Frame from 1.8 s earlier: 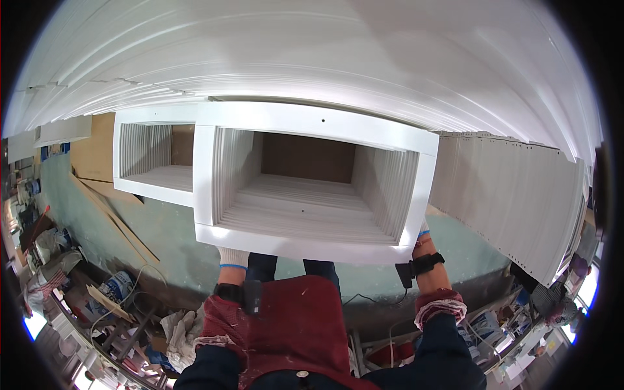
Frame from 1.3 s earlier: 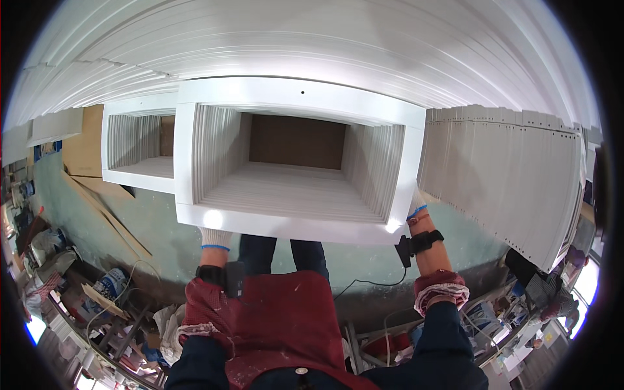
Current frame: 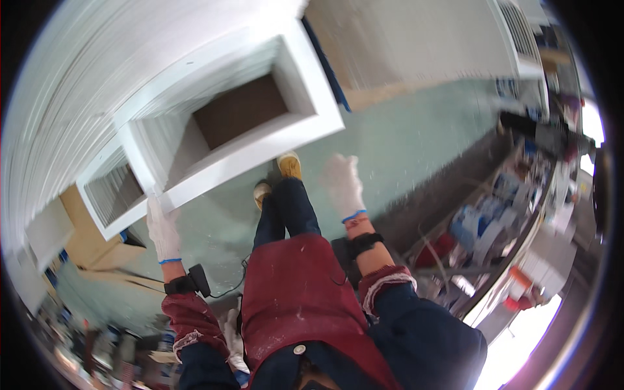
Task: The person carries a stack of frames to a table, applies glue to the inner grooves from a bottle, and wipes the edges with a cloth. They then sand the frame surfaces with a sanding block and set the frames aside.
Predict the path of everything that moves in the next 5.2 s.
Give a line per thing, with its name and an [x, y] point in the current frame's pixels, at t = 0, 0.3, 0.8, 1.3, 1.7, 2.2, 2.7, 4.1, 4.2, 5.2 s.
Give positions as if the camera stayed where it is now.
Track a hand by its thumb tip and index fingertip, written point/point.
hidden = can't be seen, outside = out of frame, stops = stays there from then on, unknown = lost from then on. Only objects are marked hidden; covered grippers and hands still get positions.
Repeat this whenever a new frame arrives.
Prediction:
stack of plain white frames: [226, 119] [208, 110] [237, 107] [235, 108] [224, 111] [224, 116] [235, 99] hidden hidden hidden
left hand: [152, 199]/[152, 191] [145, 178]/[152, 182] [241, 166]/[231, 125] [241, 174]/[229, 140] [138, 181]/[132, 190] [156, 166]/[162, 166] [181, 154]/[175, 145] [205, 340]/[213, 336] [200, 339]/[208, 335] [110, 319]/[113, 319]
right hand: [341, 163]/[330, 159] [285, 184]/[275, 193] [278, 153]/[278, 151] [288, 152]/[287, 154] [327, 113]/[332, 105] [331, 108]/[335, 101] [357, 95]/[350, 103] [122, 202]/[122, 186] [123, 202]/[124, 186] [78, 246]/[81, 233]

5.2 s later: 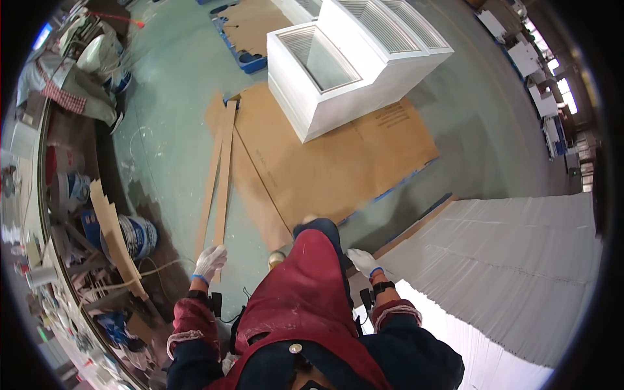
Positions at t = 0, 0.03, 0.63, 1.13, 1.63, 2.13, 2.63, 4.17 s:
stack of white frames with brown grooves: [312, 62] [312, 62] [312, 62] [310, 68] [320, 66] [301, 84] [301, 105] [296, 162]
single white frame with brown groove: [314, 57] [314, 57] [314, 57] [317, 63] [321, 58] [303, 82] [301, 102] [293, 169]
left hand: [216, 250]/[218, 257] [221, 238]/[223, 246] [289, 127]/[290, 139] [316, 97]/[299, 112] [314, 94]/[308, 101] [263, 105]/[260, 104] [278, 108]/[275, 109] [222, 217]/[230, 214]
right hand: [341, 256]/[345, 252] [344, 255]/[347, 251] [311, 71]/[311, 83] [311, 101]/[310, 108] [325, 99]/[322, 106] [308, 97]/[308, 104] [353, 144]/[347, 145] [315, 161]/[309, 159]

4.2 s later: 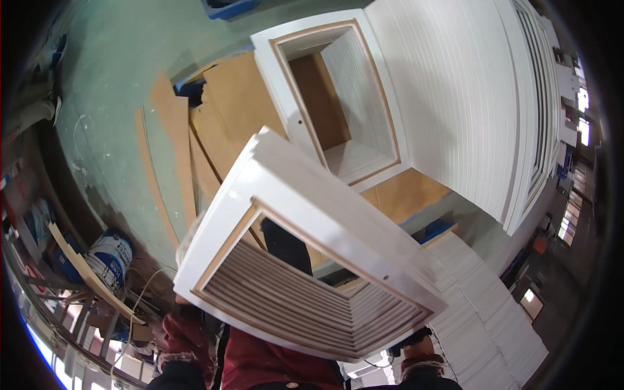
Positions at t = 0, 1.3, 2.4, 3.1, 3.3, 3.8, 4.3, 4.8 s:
stack of white frames with brown grooves: [302, 263] [178, 367] outside outside outside outside outside outside
single white frame with brown groove: [297, 288] [180, 373] outside outside outside outside outside outside
left hand: [219, 342]/[226, 334] [233, 370]/[227, 369] [239, 388]/[235, 382] [223, 386]/[227, 382] [225, 388]/[231, 385] outside outside outside
right hand: [327, 217]/[318, 211] [218, 369]/[219, 373] [178, 384]/[174, 384] [161, 378]/[159, 376] [161, 377]/[159, 375] outside [178, 373]/[177, 370] [176, 376]/[175, 371]

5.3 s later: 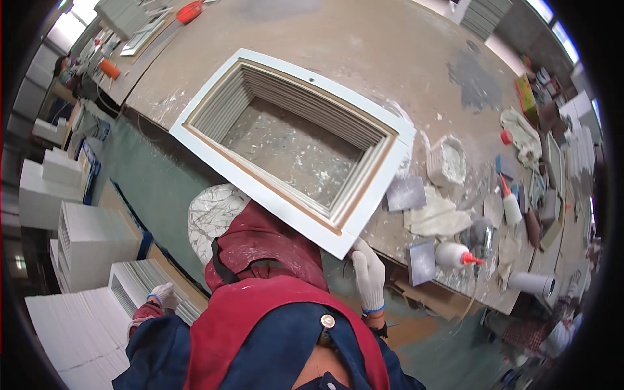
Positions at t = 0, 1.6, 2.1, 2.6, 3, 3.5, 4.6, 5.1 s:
stack of white frames with brown grooves: [293, 148] [323, 152] [328, 121] [312, 114] stops
single white frame with brown groove: [293, 144] [314, 139] [317, 112] [290, 100] [276, 111] [283, 100] [290, 94] [269, 92]
left hand: [172, 303]/[170, 300] [219, 157]/[226, 151] [208, 113]/[221, 109] [197, 100]/[209, 90] [179, 125]/[189, 110] [186, 84]/[194, 78] [265, 160]/[284, 140] [247, 164]/[259, 140]
right hand: [358, 252]/[355, 238] [362, 209]/[378, 201] [383, 192]/[394, 179] [388, 194]/[406, 179] [380, 199]/[399, 183] [328, 202]/[355, 188] [461, 266]/[475, 278] [454, 253]/[472, 259]

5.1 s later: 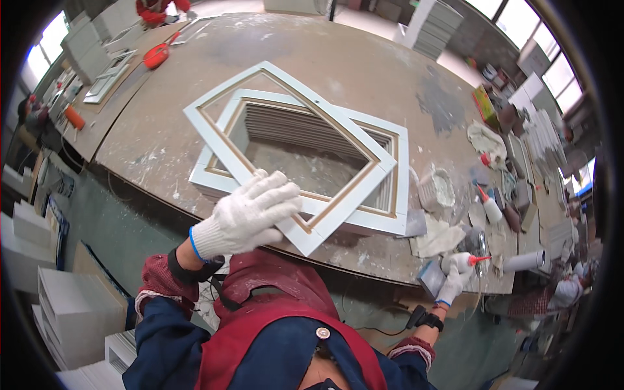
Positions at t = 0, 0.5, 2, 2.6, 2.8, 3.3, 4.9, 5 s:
white glue bottle with red nozzle: [458, 263] [401, 291] [351, 255] [355, 256] [354, 255] [354, 256] [432, 210] [432, 196]
left hand: [281, 232]/[295, 206] [382, 310]/[393, 267] [374, 254]/[398, 250] [375, 258]/[398, 248] [374, 262]/[396, 248] [369, 264]/[398, 249] [431, 226]/[435, 214] [431, 208]/[433, 202]
right hand: [453, 261]/[468, 261] [390, 311]/[419, 257] [355, 308]/[432, 254] [359, 305]/[424, 246] [359, 304]/[422, 247] [361, 310]/[414, 251] [426, 236]/[479, 204] [429, 224]/[479, 190]

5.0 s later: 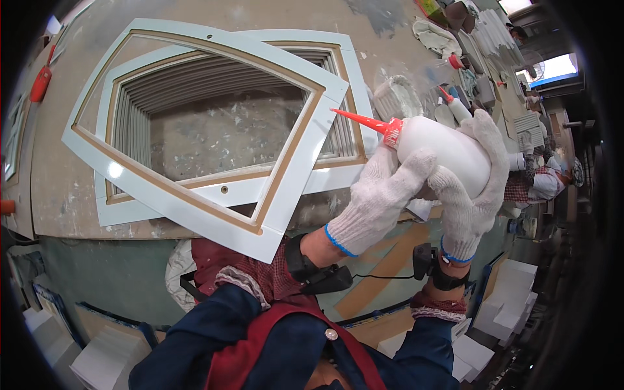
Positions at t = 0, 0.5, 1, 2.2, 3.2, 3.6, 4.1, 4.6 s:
white glue bottle with red nozzle: [439, 154] [434, 126] [431, 120] [432, 123] [429, 220] [443, 173] stops
left hand: [421, 152]/[414, 133] [414, 120]/[413, 117] [413, 117]/[409, 119] [413, 123]/[416, 124] [382, 296]/[390, 244] [227, 279]/[189, 191] [197, 205]/[205, 159] [202, 197]/[209, 161]
right hand: [425, 178]/[482, 122] [421, 145]/[467, 88] [421, 140]/[461, 78] [424, 150]/[456, 86] [411, 227]/[431, 204] [434, 170]/[451, 171] [404, 159]/[420, 142] [399, 139]/[407, 128]

